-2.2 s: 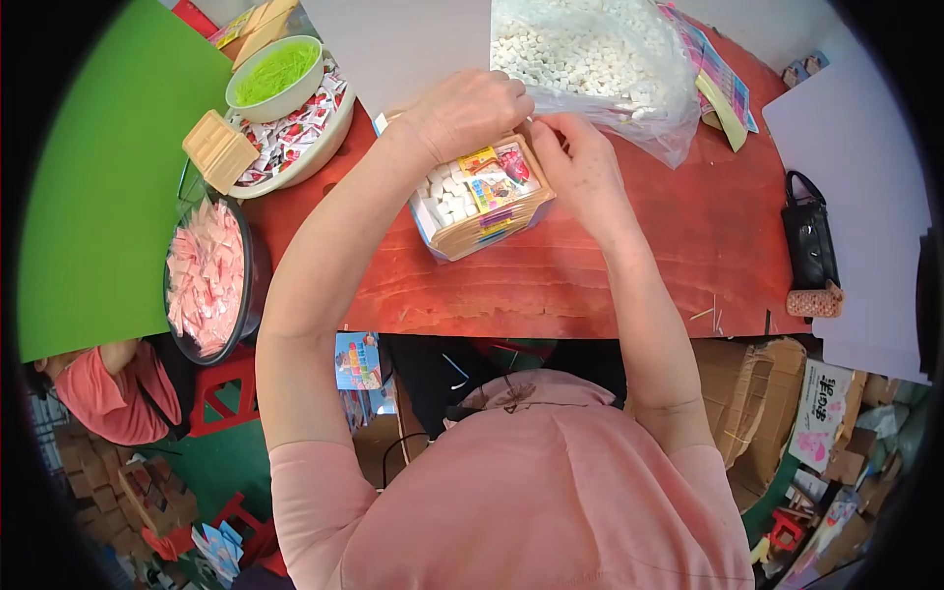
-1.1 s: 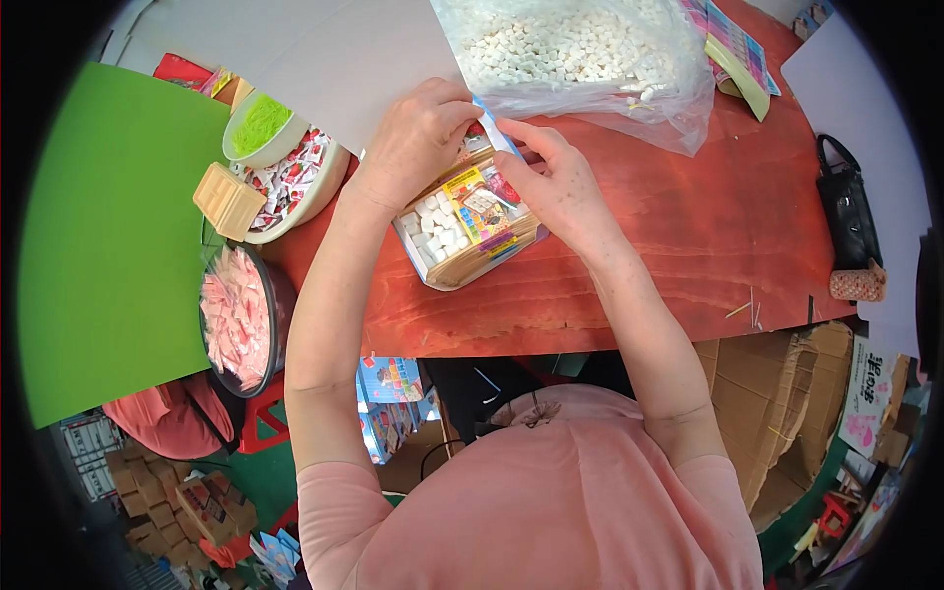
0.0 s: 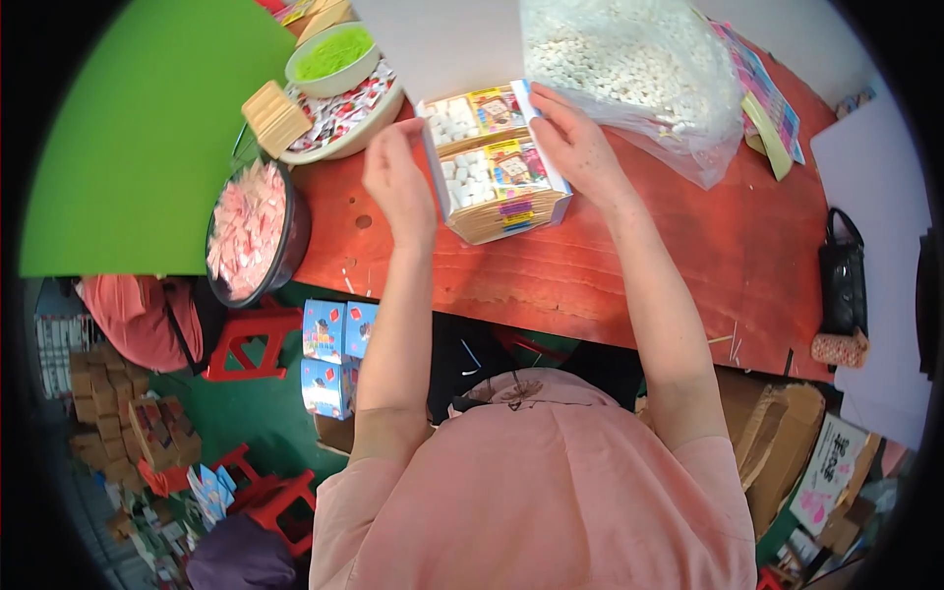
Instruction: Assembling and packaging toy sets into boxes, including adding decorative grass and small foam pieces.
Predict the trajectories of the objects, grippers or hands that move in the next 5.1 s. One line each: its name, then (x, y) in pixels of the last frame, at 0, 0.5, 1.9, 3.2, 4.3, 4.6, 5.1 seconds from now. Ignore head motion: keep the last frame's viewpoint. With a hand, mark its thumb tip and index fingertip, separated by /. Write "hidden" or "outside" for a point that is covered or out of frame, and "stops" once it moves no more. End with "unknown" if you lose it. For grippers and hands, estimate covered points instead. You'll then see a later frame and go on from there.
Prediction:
blue printed display box: (491, 159) (501, 164) (568, 196) (569, 189) (587, 189) (584, 195) (572, 200)
left hand: (407, 125)/(423, 121) (489, 156)/(487, 135) (575, 212)/(568, 164) outside (472, 209)/(469, 164) (489, 230)/(495, 204) (517, 236)/(500, 214)
right hand: (535, 122)/(528, 101) (543, 133)/(542, 107) (609, 182)/(621, 145) (628, 16)/outside (642, 217)/(645, 189) (645, 218)/(635, 202) (627, 247)/(621, 229)

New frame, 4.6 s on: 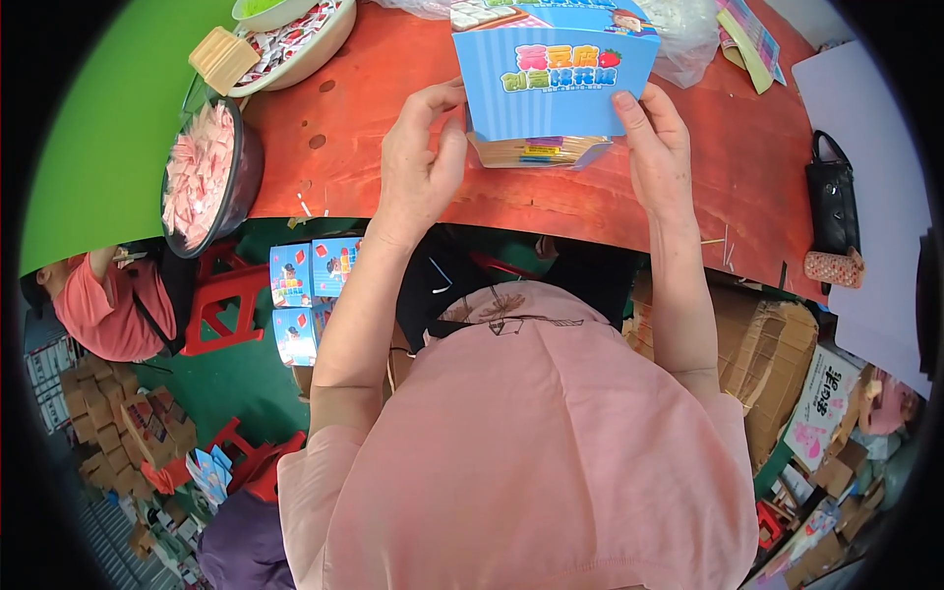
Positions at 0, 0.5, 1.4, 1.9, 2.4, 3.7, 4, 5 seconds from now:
left hand: (447, 119)/(451, 91) (478, 124)/(458, 104) (481, 139)/(488, 125) (491, 138)/(496, 121) (485, 160)/(477, 109) (495, 136)/(478, 144) (508, 150)/(494, 144) (488, 147)/(463, 123)
right hand: (619, 96)/(606, 83) (602, 126)/(594, 110) (616, 118)/(609, 109) (623, 118)/(612, 107) (624, 120)/(615, 113) (624, 121)/(617, 113) (620, 121)/(621, 115) (612, 117)/(617, 108)

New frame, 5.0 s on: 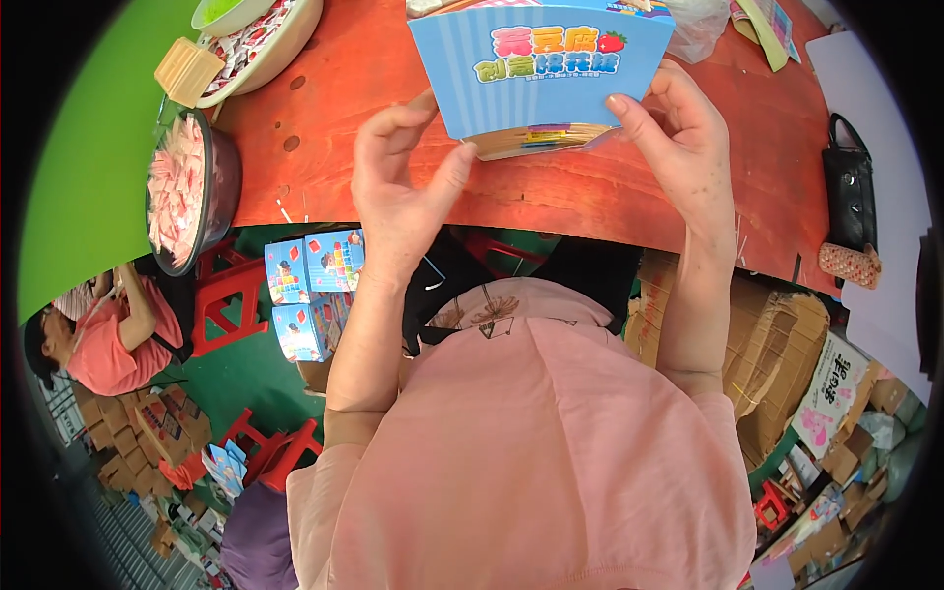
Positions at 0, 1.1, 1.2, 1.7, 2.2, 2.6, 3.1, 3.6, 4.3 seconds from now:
blue printed display box: (538, 66) (539, 66) (541, 68) (529, 63) (537, 50) (533, 47) (538, 60) (541, 63) (527, 67)
left hand: (466, 143)/(435, 117) (470, 150)/(481, 126) (468, 148)/(480, 125) (473, 153)/(483, 127) (485, 155)/(488, 126) (445, 88)/(441, 42) (504, 87)/(479, 84) (537, 129)/(562, 48) (531, 140)/(546, 68)
right hand: (611, 102)/(617, 91) (621, 108)/(631, 104) (620, 114)/(633, 114) (559, 89)/(552, 32) (475, 141)/(444, 130) (485, 143)/(453, 113) (620, 85)/(619, 51) (586, 125)/(608, 74) (599, 111)/(585, 82)

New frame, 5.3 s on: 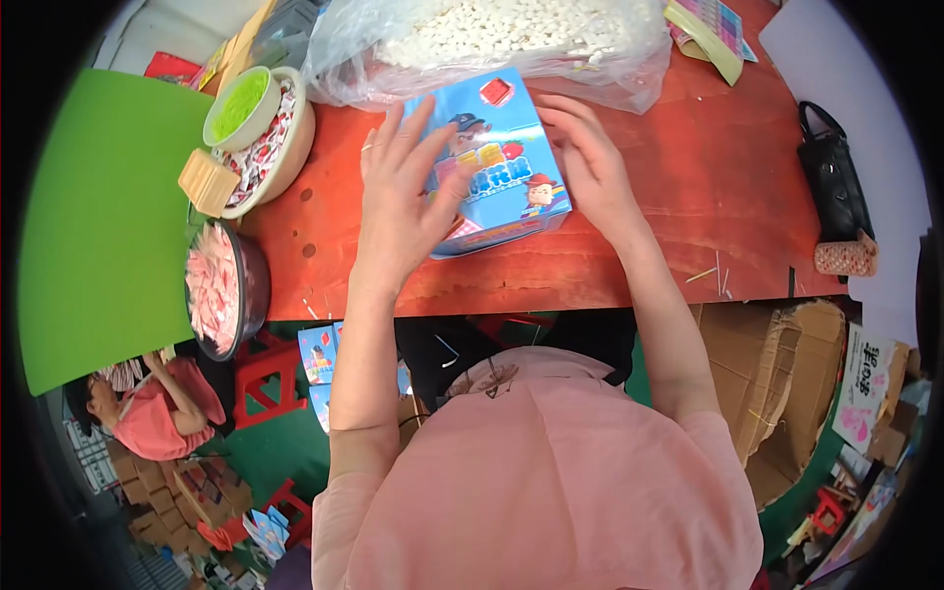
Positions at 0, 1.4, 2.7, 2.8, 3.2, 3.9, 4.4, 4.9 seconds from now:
blue printed display box: (484, 165) (470, 160) (476, 178) (477, 179) (479, 177) (486, 165) (495, 161) (503, 205)
left hand: (466, 168)/(451, 133) (456, 174)/(424, 129) (411, 164)/(383, 138) (411, 163)/(394, 132) (416, 159)/(396, 129) (439, 176)/(479, 131) (490, 195)/(440, 150) (507, 271)/(445, 228)
right hand: (566, 144)/(542, 110) (534, 158)/(528, 118) (562, 118)/(537, 97) (563, 120)/(537, 103) (563, 138)/(544, 128) (540, 171)/(526, 117) (563, 147)/(536, 107) (617, 151)/(590, 146)

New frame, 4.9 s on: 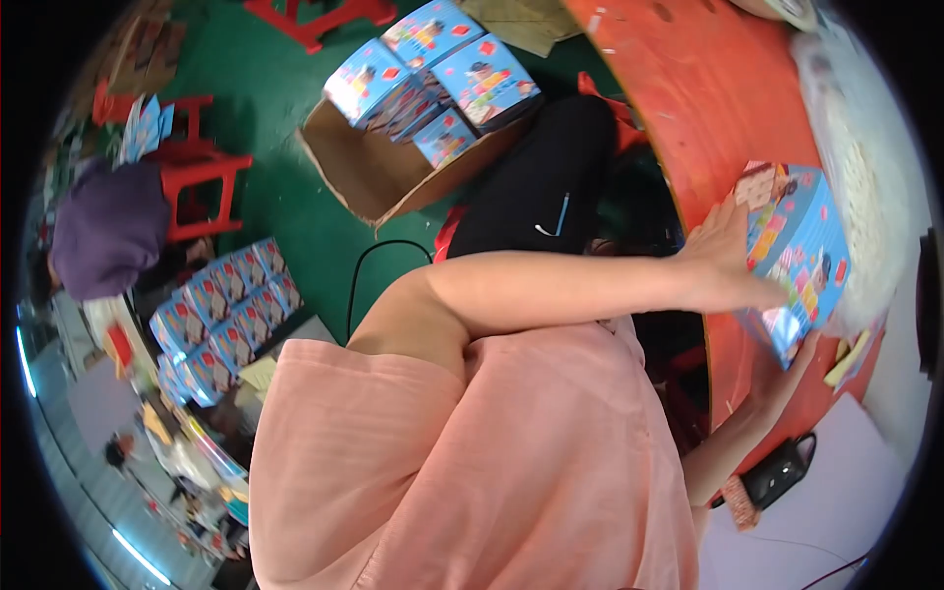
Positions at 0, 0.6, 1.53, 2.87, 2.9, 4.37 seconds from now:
blue printed display box: (789, 258) (443, 148) (427, 142) (441, 131) stops
left hand: (779, 300)/(743, 187) (414, 192)/(419, 161) (423, 165)/(418, 159) (436, 155)/(427, 146) (449, 158)/(444, 146) (733, 133)/(746, 138)
right hand: (817, 332)/(803, 296) (491, 170)/(509, 118) (444, 149)/(466, 125) (543, 200)/(534, 186) (556, 207)/(547, 194) (797, 311)/(809, 296)

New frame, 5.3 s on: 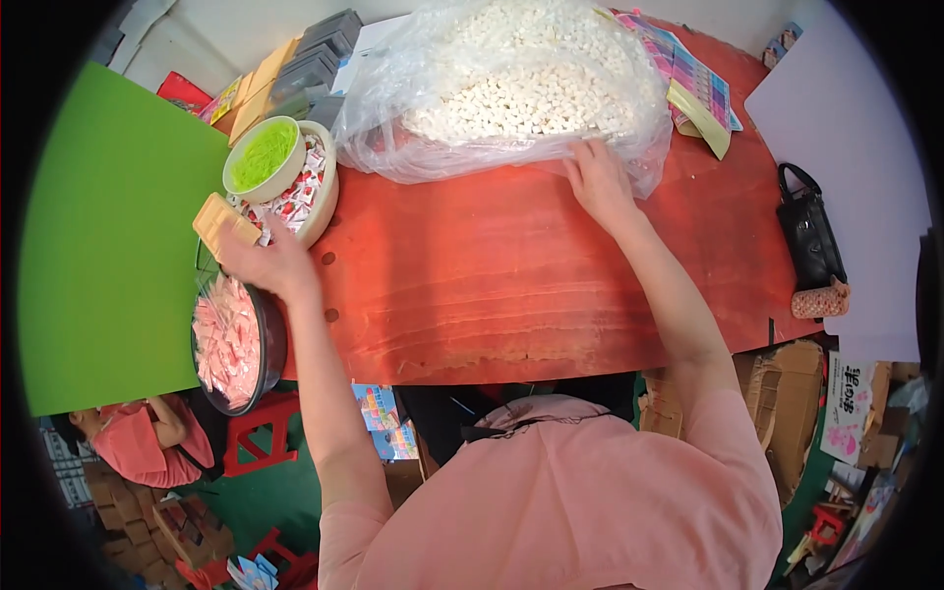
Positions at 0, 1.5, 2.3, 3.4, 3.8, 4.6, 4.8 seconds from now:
clear plastic bag of white foam pieces: (509, 91) (497, 102) (504, 115) (505, 90) (508, 74) (514, 66) (503, 56)
left hand: (269, 213)/(236, 219) (497, 171)/(499, 162) (472, 188)/(475, 172) (516, 196)/(500, 186) (522, 166)/(516, 151) (521, 129)/(512, 117) (524, 131)/(516, 120)
right hand: (565, 166)/(566, 148) (535, 104)/(538, 75) (547, 180)/(541, 162) (537, 28)/outside outside outside outside

